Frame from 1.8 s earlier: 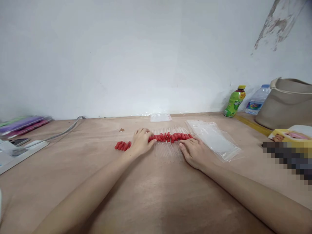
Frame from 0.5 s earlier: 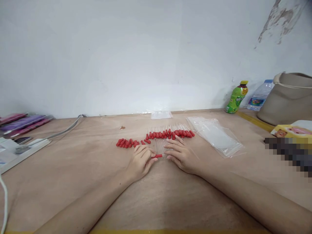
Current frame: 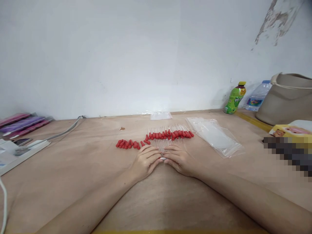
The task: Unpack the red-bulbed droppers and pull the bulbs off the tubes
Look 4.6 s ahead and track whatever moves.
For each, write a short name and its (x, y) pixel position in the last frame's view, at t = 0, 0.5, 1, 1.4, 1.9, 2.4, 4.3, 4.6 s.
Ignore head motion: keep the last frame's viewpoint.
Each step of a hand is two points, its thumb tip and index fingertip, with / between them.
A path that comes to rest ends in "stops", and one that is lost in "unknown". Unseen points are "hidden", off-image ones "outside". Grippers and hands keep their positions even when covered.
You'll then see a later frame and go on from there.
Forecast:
red rubber dropper bulb: (158, 159) (158, 162) (159, 165) (141, 154) (123, 137) (120, 143) hidden hidden
clear dropper tube: (164, 159) (165, 162) (166, 164) (175, 151) (179, 139) (180, 144) hidden hidden
left hand: (161, 160)/(164, 157) (161, 163)/(164, 161) (160, 166)/(163, 164) (142, 153)/(145, 152) (124, 139)/(123, 136) (126, 140)/(125, 142) (148, 139)/(144, 140) (150, 138)/(144, 141)
right hand: (166, 161)/(161, 158) (169, 163)/(165, 164) (172, 165)/(166, 163) (179, 155)/(174, 155) (184, 142)/(180, 142) (184, 144)/(181, 144) (180, 143)/(178, 144) (181, 143)/(179, 142)

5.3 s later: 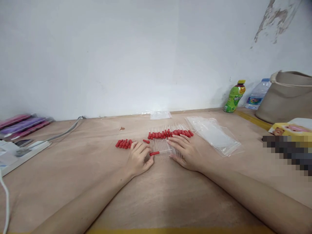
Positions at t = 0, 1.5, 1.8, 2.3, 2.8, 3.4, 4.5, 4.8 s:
red rubber dropper bulb: (155, 153) hidden hidden (159, 160) (135, 150) (115, 141) (117, 143) hidden
clear dropper tube: (166, 151) (165, 159) (165, 159) (167, 159) (178, 141) (180, 142) hidden hidden
left hand: (152, 155)/(153, 154) (162, 161)/(163, 160) (161, 160)/(162, 161) (156, 161)/(158, 162) (113, 135)/(114, 136) (115, 136)/(118, 141) (111, 134)/(110, 133) (138, 134)/(136, 135)
right hand: (172, 155)/(167, 143) (170, 161)/(166, 159) (170, 160)/(167, 159) (178, 158)/(173, 157) (183, 144)/(179, 142) (185, 144)/(182, 143) unknown

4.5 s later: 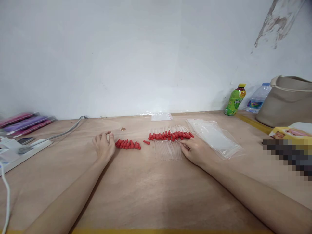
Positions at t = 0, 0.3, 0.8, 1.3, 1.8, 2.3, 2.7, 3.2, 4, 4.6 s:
red rubber dropper bulb: hidden hidden hidden (149, 139) (153, 153) (157, 158) hidden hidden (120, 137) (125, 140)
clear dropper tube: hidden hidden hidden (156, 130) (165, 153) (165, 157) (164, 160) (166, 162) (180, 140) (178, 146)
left hand: (112, 134)/(111, 133) (138, 135)/(136, 135) (151, 133)/(147, 138) (150, 142)/(148, 144) (152, 156)/(151, 157) (159, 162)/(159, 157) (162, 162)/(163, 159) (161, 165)/(161, 162) (125, 137)/(122, 138) (122, 133)/(121, 137)

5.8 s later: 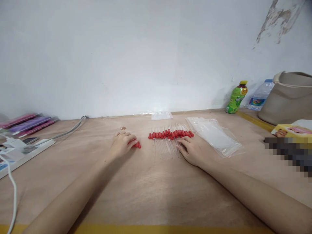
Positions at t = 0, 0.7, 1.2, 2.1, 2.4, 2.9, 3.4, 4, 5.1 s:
red rubber dropper bulb: (150, 136) (150, 136) (150, 136) (157, 149) (159, 152) (160, 154) (159, 157) (159, 161) (127, 140)
clear dropper tube: hidden hidden hidden (168, 144) (169, 151) (166, 154) (166, 158) (166, 161) (177, 140)
left hand: (136, 140)/(135, 141) (149, 139)/(150, 135) (148, 137)/(150, 135) (152, 153)/(156, 148) (154, 155)/(158, 150) (162, 157)/(164, 152) (163, 160)/(165, 157) (159, 162)/(160, 160) (132, 141)/(131, 140)
right hand: (178, 144)/(178, 144) (181, 143)/(177, 139) (180, 145)/(177, 142) (179, 147)/(175, 137) (174, 151)/(171, 151) (172, 154)/(169, 155) (169, 159)/(167, 160) (175, 160)/(171, 159) (180, 141)/(177, 140)

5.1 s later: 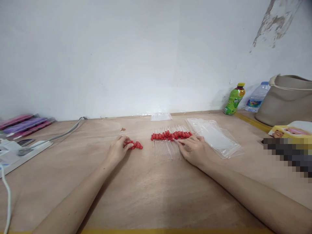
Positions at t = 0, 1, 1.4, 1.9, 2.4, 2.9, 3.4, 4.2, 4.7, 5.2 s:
red rubber dropper bulb: hidden (163, 133) (166, 128) (160, 153) hidden hidden hidden (123, 135) (126, 141) hidden
clear dropper tube: hidden hidden (172, 122) (170, 152) (167, 155) (166, 158) (169, 158) (179, 146) hidden hidden
left hand: (132, 142)/(130, 142) (167, 134)/(164, 133) (167, 128)/(164, 130) (156, 156)/(155, 154) (163, 159)/(166, 154) (164, 160)/(166, 158) (157, 160)/(160, 159) (125, 138)/(122, 136) (129, 142)/(129, 142) (139, 143)/(138, 142)
right hand: (180, 143)/(177, 141) (179, 144)/(178, 145) (181, 140)/(178, 140) (173, 153)/(169, 149) (171, 155)/(169, 156) (170, 159)/(167, 160) (178, 158)/(173, 158) (181, 145)/(177, 145) (175, 150)/(175, 146) (172, 156)/(175, 150)

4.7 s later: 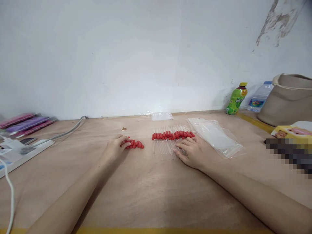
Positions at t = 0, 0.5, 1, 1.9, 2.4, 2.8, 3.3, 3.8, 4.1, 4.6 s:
red rubber dropper bulb: hidden hidden (155, 134) (156, 152) (160, 157) (162, 157) (163, 160) (146, 153) (126, 135) (129, 141)
clear dropper tube: hidden hidden hidden (168, 150) (169, 156) (167, 157) (168, 160) (182, 148) (181, 139) (182, 144)
left hand: (130, 142)/(130, 142) (141, 142)/(139, 141) (160, 139)/(158, 134) (153, 156)/(155, 153) (163, 162)/(166, 150) (164, 159)/(167, 155) (162, 162)/(167, 159) (145, 153)/(148, 149) (126, 138)/(129, 131) (133, 141)/(133, 141)
right hand: (177, 149)/(176, 146) (173, 155)/(176, 150) (177, 151)/(175, 144) (174, 156)/(171, 144) (173, 156)/(169, 155) (171, 158)/(168, 158) (173, 160)/(170, 162) (185, 148)/(181, 146) (188, 143)/(183, 140) (185, 145)/(181, 144)

